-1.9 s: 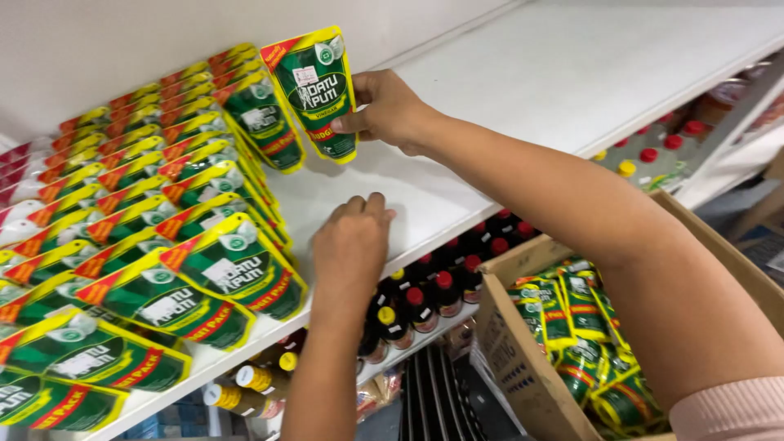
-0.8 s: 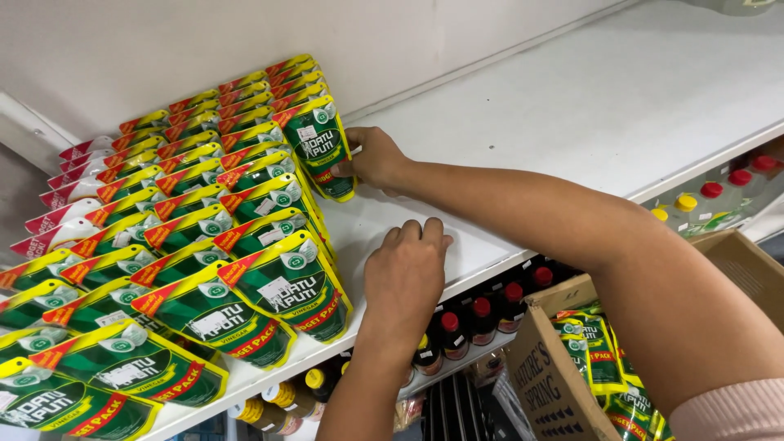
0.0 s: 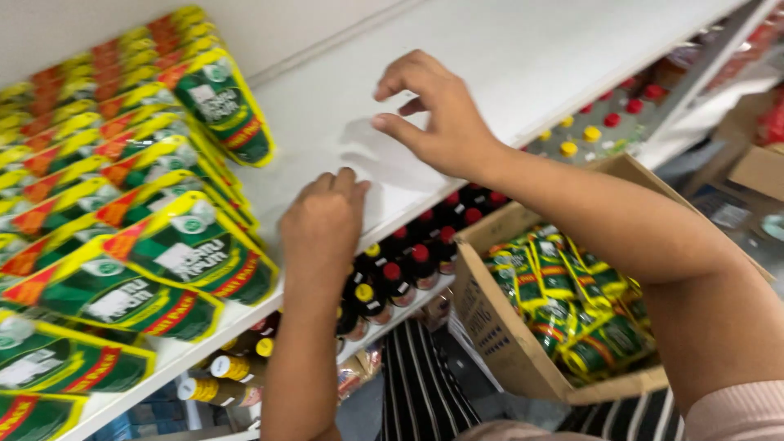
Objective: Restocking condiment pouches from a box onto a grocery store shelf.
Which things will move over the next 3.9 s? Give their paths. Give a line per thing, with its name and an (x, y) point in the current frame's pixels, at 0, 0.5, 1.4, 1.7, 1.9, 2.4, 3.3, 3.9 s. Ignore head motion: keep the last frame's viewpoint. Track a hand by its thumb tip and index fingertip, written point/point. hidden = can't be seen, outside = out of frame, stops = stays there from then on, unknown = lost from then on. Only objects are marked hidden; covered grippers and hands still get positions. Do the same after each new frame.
green and yellow Datu Puti vinegar pouch: hidden hidden hidden (608, 228) (616, 236) (579, 232) (579, 222) (591, 201)
left hand: (367, 188)/(349, 190) (528, 214)/(531, 205) (602, 246)/(590, 222) (617, 244)/(605, 238) (623, 239)/(612, 235) (589, 200)/(580, 200) (584, 178)/(558, 189) (483, 177)/(469, 193)
right hand: (378, 123)/(382, 96) (597, 193)/(590, 200) (628, 184)/(629, 193) (632, 180)/(637, 180) (644, 176)/(633, 179) (589, 210)/(571, 216) (568, 241)/(563, 228) (585, 216)/(577, 207)

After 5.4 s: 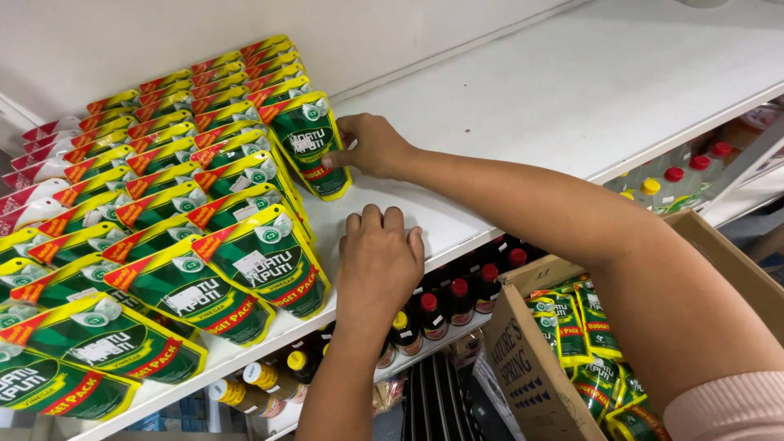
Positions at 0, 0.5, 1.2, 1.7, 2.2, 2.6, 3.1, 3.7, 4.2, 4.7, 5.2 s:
green and yellow Datu Puti vinegar pouch: hidden hidden hidden hidden hidden hidden (646, 280) (638, 286) (643, 284) (681, 258) (681, 255)
left hand: (418, 233)/(397, 228) (420, 233)/(399, 228) (424, 234)/(402, 229) (508, 263)/(495, 265) (613, 312)/(625, 302) (626, 313)/(604, 288) (631, 291)/(622, 273) (635, 257)/(629, 253) (623, 249)/(609, 250) (648, 295)/(648, 283) (646, 300)/(643, 271)
right hand: (325, 162)/(332, 143) (324, 164)/(326, 145) (353, 160)/(359, 133) (606, 232)/(584, 235) (676, 235)/(659, 248) (661, 241)/(657, 249) (675, 230)/(671, 238) (647, 255)/(624, 263) (647, 249)/(626, 250) (700, 238)/(671, 232) (707, 238)/(672, 229)

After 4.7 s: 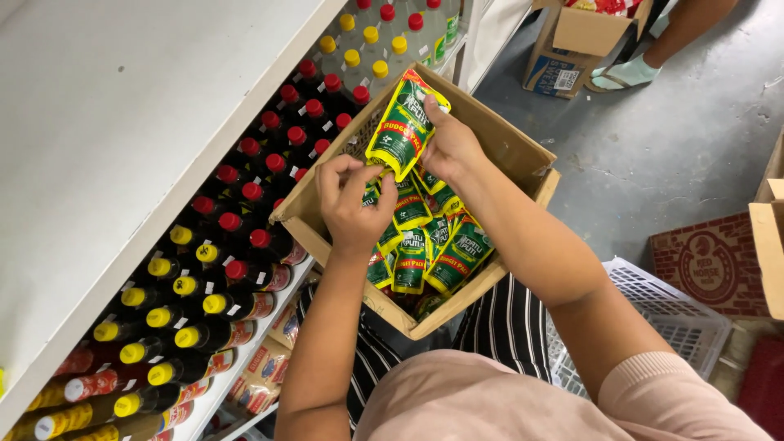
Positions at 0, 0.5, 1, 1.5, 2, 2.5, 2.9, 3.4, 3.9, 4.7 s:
green and yellow Datu Puti vinegar pouch: (405, 125) (404, 123) (379, 177) (349, 177) (248, 165) outside outside outside outside outside
left hand: (387, 177)/(378, 167) (391, 181)/(370, 157) (350, 163)/(336, 147) (322, 156)/(327, 162) (90, 213)/(92, 227) (83, 240)/(73, 264) (92, 243)/(79, 267) (93, 244)/(82, 267) (99, 243)/(86, 266) (414, 162)/(405, 154)
right hand: (431, 94)/(411, 98) (434, 92)/(408, 94) (383, 142)/(375, 158) (367, 202)/(354, 180) (286, 195)/(267, 175) outside outside outside (16, 203)/outside (406, 115)/(404, 123)

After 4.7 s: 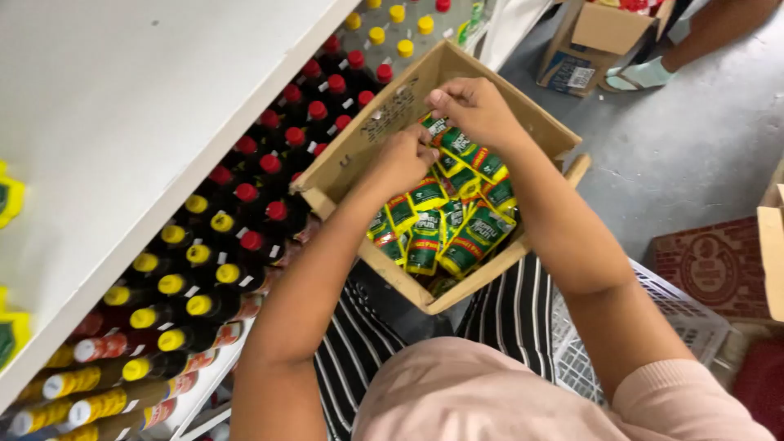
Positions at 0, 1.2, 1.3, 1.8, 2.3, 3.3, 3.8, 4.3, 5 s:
green and yellow Datu Puti vinegar pouch: hidden (447, 136) (434, 118) (426, 139) (397, 139) outside outside outside outside
left hand: (434, 148)/(425, 140) (435, 117)/(425, 114) (429, 110)/(419, 106) (417, 102)/(409, 97) (391, 103)/(384, 96) (65, 234)/(67, 249) (63, 230)/(68, 245) (71, 227)/(73, 242) (211, 179)/(209, 191)
right hand: (431, 98)/(426, 107) (445, 82)/(442, 75) (438, 96)/(431, 78) (425, 113)/(420, 124) (406, 174)/(397, 148) (34, 195)/(36, 171) (28, 214)/(37, 179) (38, 219)/(38, 181) (313, 127)/(303, 109)

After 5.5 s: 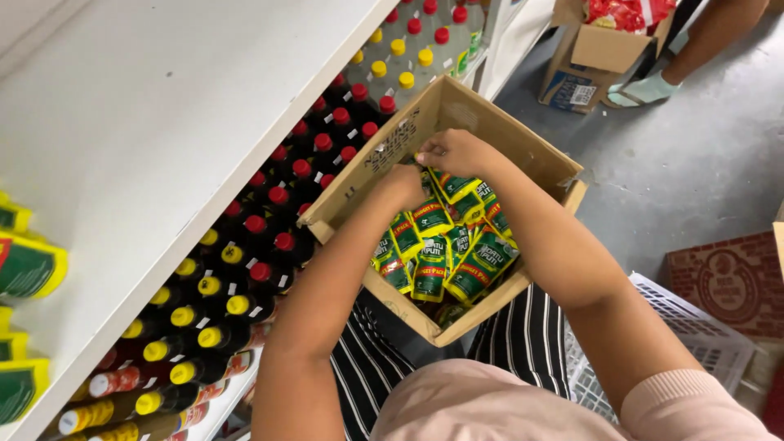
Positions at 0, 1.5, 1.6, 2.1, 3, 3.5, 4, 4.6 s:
green and yellow Datu Puti vinegar pouch: hidden (416, 166) (415, 169) (403, 161) (280, 165) outside outside outside
left hand: (424, 193)/(411, 181) (399, 143)/(402, 144) (396, 140)/(399, 146) (384, 128)/(384, 136) (89, 293)/(87, 298) (90, 303)/(85, 313) (93, 300)/(85, 308) (92, 296)/(89, 304)
right hand: (419, 160)/(422, 155) (417, 141)/(412, 150) (414, 144)/(406, 153) (410, 177)/(398, 157) (307, 183)/(293, 160) (12, 252)/outside (4, 284)/outside (66, 234)/(59, 188)

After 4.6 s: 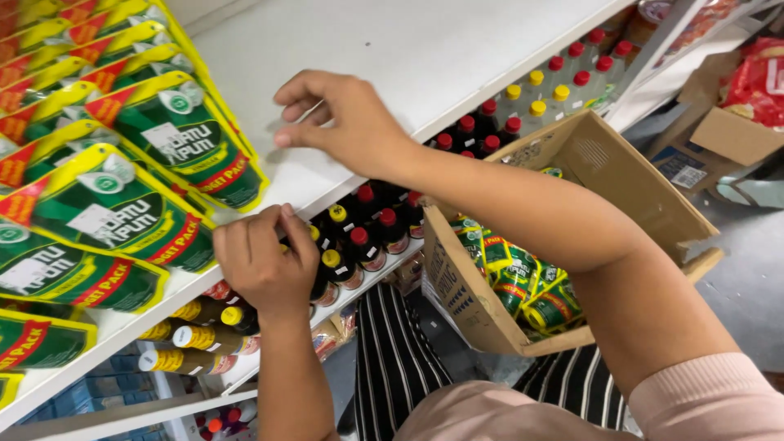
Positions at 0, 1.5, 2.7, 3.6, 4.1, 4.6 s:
green and yellow Datu Puti vinegar pouch: hidden (535, 176) (531, 171) (317, 123) (235, 151) (234, 163)
left hand: (283, 205)/(279, 211) (533, 179)/(528, 167) (538, 139)/(531, 139) (257, 228)/(252, 231) (268, 226)/(267, 228) (274, 219)/(268, 222)
right hand: (284, 146)/(286, 107) (543, 197)/(559, 174) (556, 192)/(541, 173) (351, 168)/(344, 127) (267, 191)/(265, 148) (292, 197)/(302, 127)

